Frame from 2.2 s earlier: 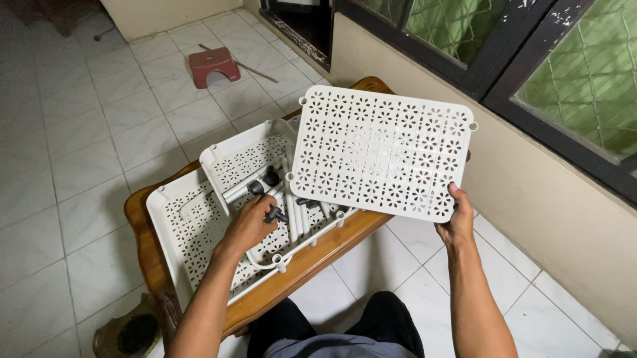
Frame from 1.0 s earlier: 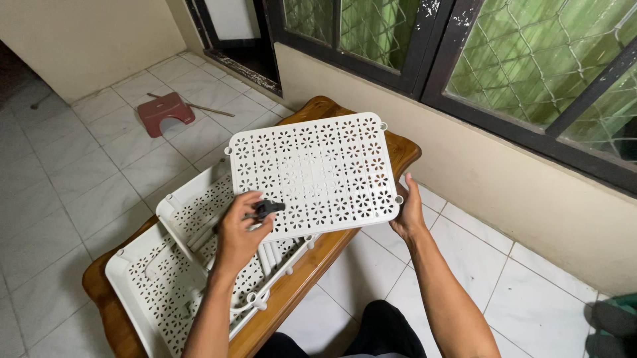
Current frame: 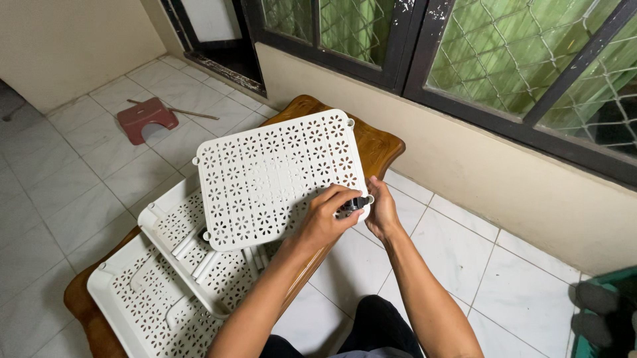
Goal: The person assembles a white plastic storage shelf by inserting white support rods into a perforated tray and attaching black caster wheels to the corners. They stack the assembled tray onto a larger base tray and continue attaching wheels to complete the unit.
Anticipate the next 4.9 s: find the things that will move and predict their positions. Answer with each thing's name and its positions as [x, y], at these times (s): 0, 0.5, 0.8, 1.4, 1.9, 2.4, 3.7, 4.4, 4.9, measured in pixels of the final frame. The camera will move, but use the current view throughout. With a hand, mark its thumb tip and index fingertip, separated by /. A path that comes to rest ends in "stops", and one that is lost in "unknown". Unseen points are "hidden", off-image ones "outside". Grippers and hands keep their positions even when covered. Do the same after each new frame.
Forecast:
white perforated plastic tray: [280, 180] [279, 181] [280, 181] [284, 178] [281, 180] [284, 180] [291, 177] [289, 175] [310, 172]
black caster wheel: [353, 204] [361, 205] [363, 202] [361, 203] [362, 207] [364, 206] [378, 187] [374, 182] [391, 179]
left hand: [358, 213]/[359, 195] [367, 214]/[369, 193] [366, 212]/[369, 189] [367, 214]/[362, 192] [367, 217]/[363, 195] [362, 228]/[351, 192] [234, 232]/[227, 222] [234, 231]/[226, 222] [215, 232]/[207, 218]
right hand: [374, 176]/[352, 176] [377, 181]/[356, 180] [379, 191]/[357, 181] [374, 199]/[357, 182] [369, 201]/[357, 185] [383, 191]/[357, 183] [400, 177]/[363, 178] [342, 197]/[340, 192] [358, 193]/[356, 188]

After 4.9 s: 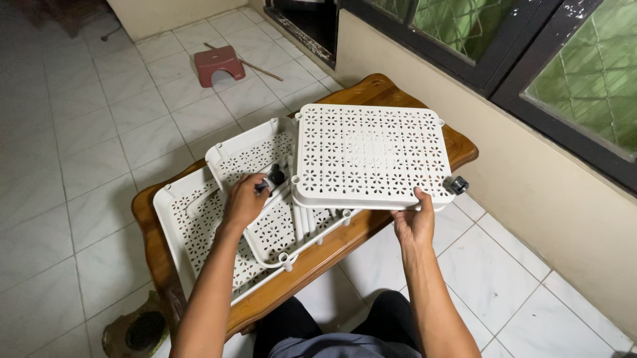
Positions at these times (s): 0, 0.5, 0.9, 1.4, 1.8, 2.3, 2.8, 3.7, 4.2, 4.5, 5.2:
white perforated plastic tray: [371, 156] [372, 158] [371, 159] [379, 156] [401, 160] [477, 191] [569, 249] outside outside outside outside
black caster wheel: [457, 185] [459, 185] [457, 185] [469, 186] [497, 199] [584, 269] outside outside outside outside outside
black caster wheel: [263, 185] [256, 192] [254, 196] [262, 192] [301, 185] [373, 189] [460, 215] [597, 277] [626, 306] outside [607, 270]
left hand: [267, 188]/[263, 174] [256, 198]/[253, 189] [253, 202]/[250, 190] [262, 197]/[259, 184] [297, 190]/[295, 175] [365, 189]/[369, 175] [443, 209]/[449, 198] [542, 261]/[544, 248] [564, 285]/[590, 262] [583, 285]/[622, 268] [560, 266]/[576, 242]
right hand: [417, 190]/[413, 184] [419, 191]/[419, 183] [418, 192]/[418, 185] [426, 191]/[426, 182] [450, 201]/[452, 192] [521, 253]/[523, 244] [611, 331]/[615, 322] outside outside outside outside

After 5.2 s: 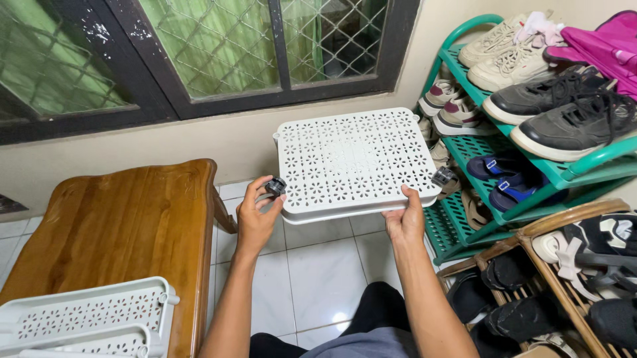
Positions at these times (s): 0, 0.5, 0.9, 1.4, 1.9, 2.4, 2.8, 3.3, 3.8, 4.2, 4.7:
black caster wheel: [276, 187] [277, 193] [279, 195] [276, 194] [277, 202] [278, 189] [274, 184] [276, 186] [277, 189] [276, 196] [275, 187]
left hand: [283, 196]/[272, 175] [282, 207]/[276, 183] [276, 190]/[277, 182] [269, 181]/[280, 187] [276, 188]/[286, 189] [277, 184]/[287, 182] [279, 187]/[286, 183] stops

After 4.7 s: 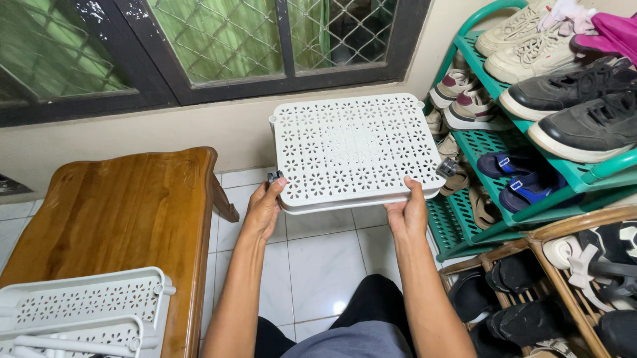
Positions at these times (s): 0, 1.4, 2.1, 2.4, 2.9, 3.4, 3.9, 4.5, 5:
white perforated plastic tray: [355, 150] [355, 161] [321, 169] [327, 169] [334, 171] [333, 174] [344, 177] [346, 175] [349, 173]
black caster wheel: [447, 168] [449, 184] [410, 178] [418, 180] [424, 185] [421, 186] [429, 196] [433, 192] [438, 190]
black caster wheel: [275, 178] [272, 200] [243, 214] [247, 213] [254, 213] [255, 217] [273, 203] [271, 210] [274, 209]
black caster wheel: hidden hidden hidden hidden hidden [196, 224] [264, 227] [269, 238] [259, 231]
left hand: [281, 181]/[287, 176] [127, 266]/[120, 256] outside outside outside [189, 223]/[185, 212] [250, 196]/[263, 194] [250, 214]/[266, 215] [256, 220]/[256, 220]
right hand: [406, 180]/[408, 167] [389, 197]/[399, 182] [357, 196]/[361, 183] [362, 199]/[371, 184] [369, 201]/[377, 187] [368, 204]/[371, 189] [378, 206]/[378, 194] [379, 205]/[383, 190] [383, 204]/[388, 190]

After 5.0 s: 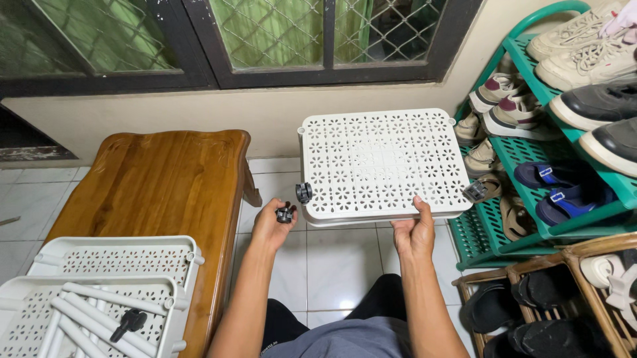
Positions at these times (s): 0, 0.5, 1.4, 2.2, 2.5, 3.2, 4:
black caster wheel: [304, 193] [302, 203] [300, 211] stops
black caster wheel: [285, 213] [269, 166] [292, 138] [296, 132] stops
left hand: [284, 201]/[283, 202] [275, 163]/[273, 156] [290, 127]/[294, 128] [295, 128]/[301, 135] [297, 130]/[302, 134] [296, 133]/[295, 130] [294, 135]/[299, 138]

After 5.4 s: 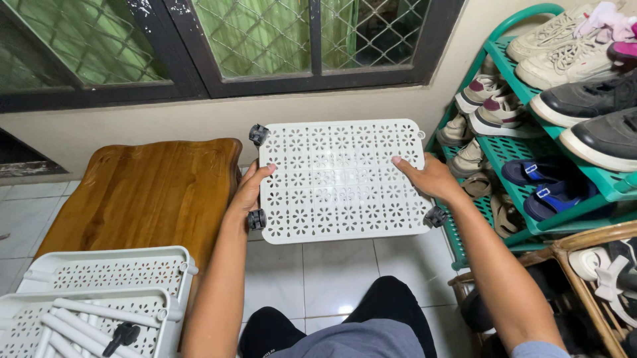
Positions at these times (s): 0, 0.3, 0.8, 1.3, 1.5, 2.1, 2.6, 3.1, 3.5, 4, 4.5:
white perforated plastic tray: [343, 181] [343, 181] [345, 183] [327, 184] [322, 185] [322, 189] [315, 195] [311, 201] [308, 205] [306, 212] [305, 215]
black caster wheel: [435, 218] [435, 221] [436, 223] [418, 220] [412, 219] [415, 225] [406, 228] [406, 233] [402, 237] [402, 240] [407, 242]
black caster wheel: [256, 220] [254, 221] [255, 222] [238, 225] [233, 227] [231, 237] [223, 244] [218, 251] [214, 257] [214, 266] [211, 273]
black caster wheel: [259, 134] [256, 134] [256, 137] [237, 140] [231, 144] [227, 149] [220, 156] [213, 162] [212, 170] [207, 178] [205, 180]
black caster wheel: [125, 334] [125, 334] [125, 334] [125, 334] [125, 334] [113, 344] [201, 214] [319, 152] [358, 137] [380, 141] [387, 144]
left hand: [271, 168]/[276, 156] [269, 168]/[274, 157] [254, 176]/[262, 170] [175, 262]/[167, 251] [130, 285]/[115, 274] [126, 352]/[116, 338] [207, 227]/[201, 201] [323, 164]/[318, 143] [359, 147]/[360, 124] [376, 152]/[386, 123] [383, 155]/[397, 131]
right hand: [397, 162]/[405, 163] [412, 151]/[406, 154] [412, 154]/[403, 152] [391, 153]/[380, 154] [384, 153]/[373, 154] [386, 154]/[376, 155] [378, 159]/[371, 161] [377, 163]/[371, 163] [372, 166]/[369, 169] [370, 170]/[370, 173] [374, 172]/[371, 172]

